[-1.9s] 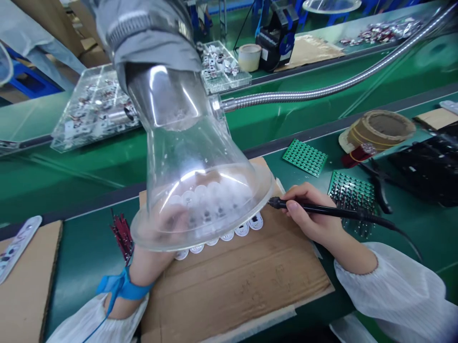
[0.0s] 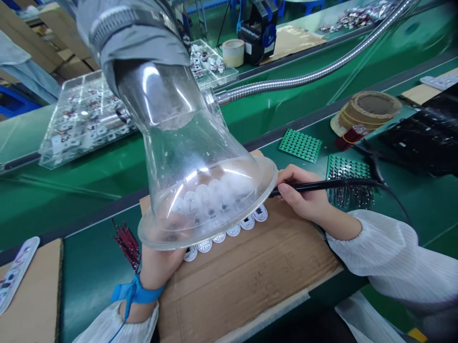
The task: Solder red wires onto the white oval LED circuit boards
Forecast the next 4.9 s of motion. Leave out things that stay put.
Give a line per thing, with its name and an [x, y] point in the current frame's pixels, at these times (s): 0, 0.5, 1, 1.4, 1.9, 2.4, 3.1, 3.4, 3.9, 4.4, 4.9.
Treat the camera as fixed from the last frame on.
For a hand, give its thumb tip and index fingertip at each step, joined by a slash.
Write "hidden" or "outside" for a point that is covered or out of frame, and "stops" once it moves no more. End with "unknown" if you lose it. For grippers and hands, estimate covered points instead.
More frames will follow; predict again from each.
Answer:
black soldering iron: [295, 189] [292, 191] [290, 194] [290, 197] [282, 199] [280, 199] [274, 201] [274, 200] [282, 202] [273, 204] [277, 208]
left hand: [191, 222]/[186, 219] [188, 221]/[184, 217] [186, 225]/[183, 216] [177, 220]/[172, 219] [182, 220]/[180, 213] [180, 220]/[178, 217] [183, 220]/[179, 218] [182, 220]/[176, 220] [172, 219]/[170, 217] stops
right hand: [277, 184]/[277, 189] [274, 187]/[273, 194] [268, 192]/[272, 196] [275, 191]/[272, 194] [261, 198]/[260, 198] [263, 197]/[263, 198] [255, 204]/[252, 198] [256, 205]/[255, 201] [264, 200]/[264, 202] [253, 202]/[254, 202] [258, 206]/[259, 206]

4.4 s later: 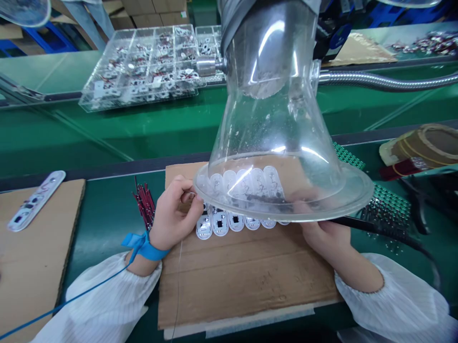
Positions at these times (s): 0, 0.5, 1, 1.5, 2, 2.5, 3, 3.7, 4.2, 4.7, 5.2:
black soldering iron: [313, 212] [313, 218] [439, 208] outside [340, 212] [308, 210] [304, 210] [301, 206] [289, 207] [288, 208] [286, 208]
left hand: [200, 195]/[200, 193] [201, 194]/[202, 193] [201, 198]/[202, 194] [206, 201]/[208, 186] [212, 196]/[204, 204] [208, 198]/[207, 196] [212, 198]/[213, 193] [196, 199]/[195, 199] stops
right hand: [289, 205]/[289, 204] [289, 209]/[292, 210] [445, 190]/[417, 194] outside [320, 199]/[317, 204] [294, 203]/[293, 205] [289, 204]/[288, 205] [290, 195]/[288, 204] [277, 199]/[278, 202] [277, 204]/[276, 205] [273, 203]/[271, 204]

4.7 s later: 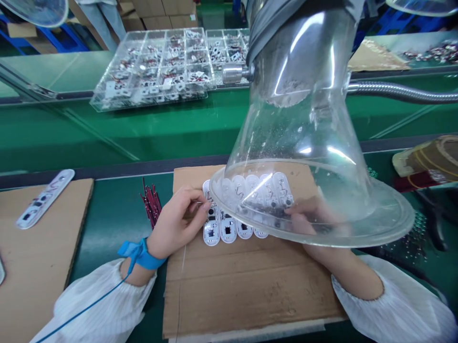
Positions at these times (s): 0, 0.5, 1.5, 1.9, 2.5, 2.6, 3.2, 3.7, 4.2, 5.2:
black soldering iron: [301, 218] [298, 218] [310, 229] [291, 227] [281, 236] [282, 237] [298, 230] [282, 232] [279, 232] [270, 238]
thin silver solder wire: [185, 249] [183, 249] [178, 251] [178, 250] [179, 251] [179, 251] [164, 237] [168, 243] [169, 245] [163, 243]
left hand: [207, 204]/[207, 204] [206, 204]/[206, 205] [198, 201]/[196, 205] [199, 201]/[198, 205] [202, 202]/[202, 206] [201, 202]/[201, 205] [187, 190]/[185, 193] [196, 198]/[194, 201] [199, 200]/[198, 201] [187, 197]/[186, 201]
right hand: [289, 213]/[287, 214] [285, 212]/[282, 212] [294, 214]/[292, 228] [275, 216]/[276, 231] [265, 223]/[266, 232] [266, 224]/[266, 233] [281, 219]/[281, 229] [264, 222]/[265, 225] [265, 224]/[263, 226] [255, 222]/[256, 228]

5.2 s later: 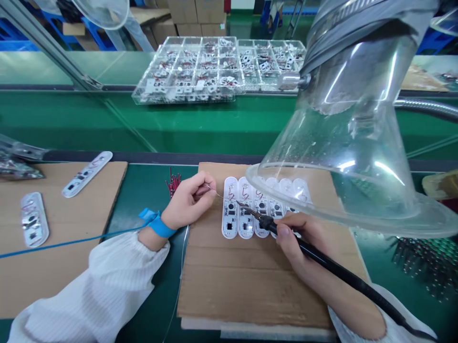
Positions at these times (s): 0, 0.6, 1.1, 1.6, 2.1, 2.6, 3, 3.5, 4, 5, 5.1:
black soldering iron: [292, 239] [285, 238] [291, 238] [280, 234] [281, 235] [293, 238] [303, 260] [347, 289] [413, 303] [410, 308] [411, 307]
thin silver solder wire: [188, 229] [188, 230] [188, 231] [188, 231] [188, 231] [188, 232] [267, 250] [272, 259] [241, 274] [245, 267] [245, 268]
left hand: [213, 191]/[211, 194] [216, 194]/[215, 197] [213, 194]/[213, 198] [213, 194]/[213, 197] [215, 196]/[213, 199] [213, 195]/[212, 200] [257, 253]/[262, 260] [266, 260]/[262, 265] [269, 223]/[266, 223] stops
right hand: [278, 223]/[277, 229] [271, 224]/[269, 229] [277, 224]/[275, 226] [263, 227]/[264, 225] [262, 226]/[261, 226] [276, 229]/[277, 225] [275, 254]/[269, 248] [332, 273]/[326, 277] [380, 284]/[402, 276] [381, 289]/[382, 284] [384, 290]/[384, 286]

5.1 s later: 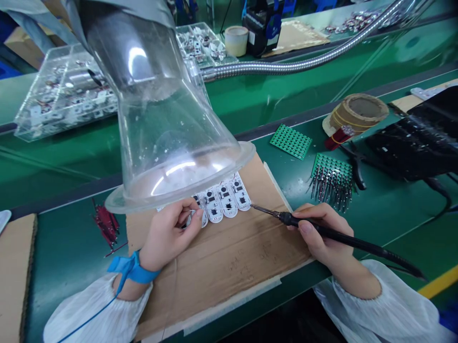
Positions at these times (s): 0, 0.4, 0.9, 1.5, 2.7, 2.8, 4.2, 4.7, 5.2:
black soldering iron: [312, 227] [310, 227] [310, 227] [308, 227] [299, 230] [296, 230] [294, 232] [282, 227] [278, 231]
thin silver solder wire: [176, 261] [176, 261] [176, 261] [176, 260] [167, 265] [167, 265] [173, 262] [163, 263] [162, 265]
left hand: [197, 210]/[197, 212] [197, 211]/[197, 212] [197, 210]/[197, 212] [197, 210]/[197, 212] [192, 210]/[192, 215] [192, 210]/[193, 214] [194, 213]/[194, 219] [182, 217]/[184, 221] [186, 218]/[188, 221]
right hand: [296, 223]/[296, 219] [294, 222]/[294, 218] [292, 224]/[291, 218] [294, 225]/[291, 218] [283, 224]/[281, 222] [280, 225]/[279, 222] [281, 225]/[278, 222] [270, 219]/[267, 219] [265, 223]/[263, 223]

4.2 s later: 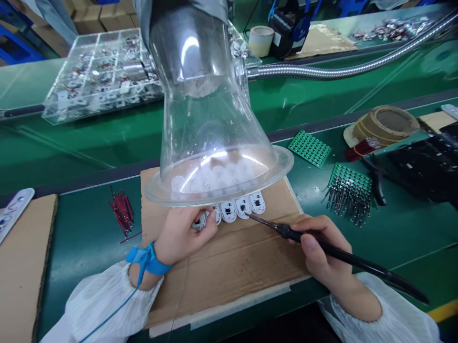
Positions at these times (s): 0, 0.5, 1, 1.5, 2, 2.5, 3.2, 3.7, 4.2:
black soldering iron: [312, 242] [299, 235] [296, 239] [293, 238] [293, 240] [289, 240] [295, 233] [280, 235] [277, 235]
thin silver solder wire: [189, 258] [178, 257] [177, 260] [177, 260] [177, 261] [176, 261] [156, 248] [160, 264] [162, 263]
left hand: [211, 211]/[210, 217] [198, 214]/[200, 218] [201, 216]/[203, 219] [202, 215]/[203, 219] [202, 216]/[202, 221] [202, 216]/[203, 222] [171, 204]/[170, 205] [180, 222]/[180, 224] [185, 222]/[184, 225]
right hand: [298, 233]/[295, 229] [287, 226]/[283, 226] [281, 229]/[279, 229] [279, 230]/[276, 227] [276, 232]/[275, 229] [273, 234]/[271, 231] [282, 225]/[276, 225] [267, 226]/[264, 225] [263, 228]/[261, 227]

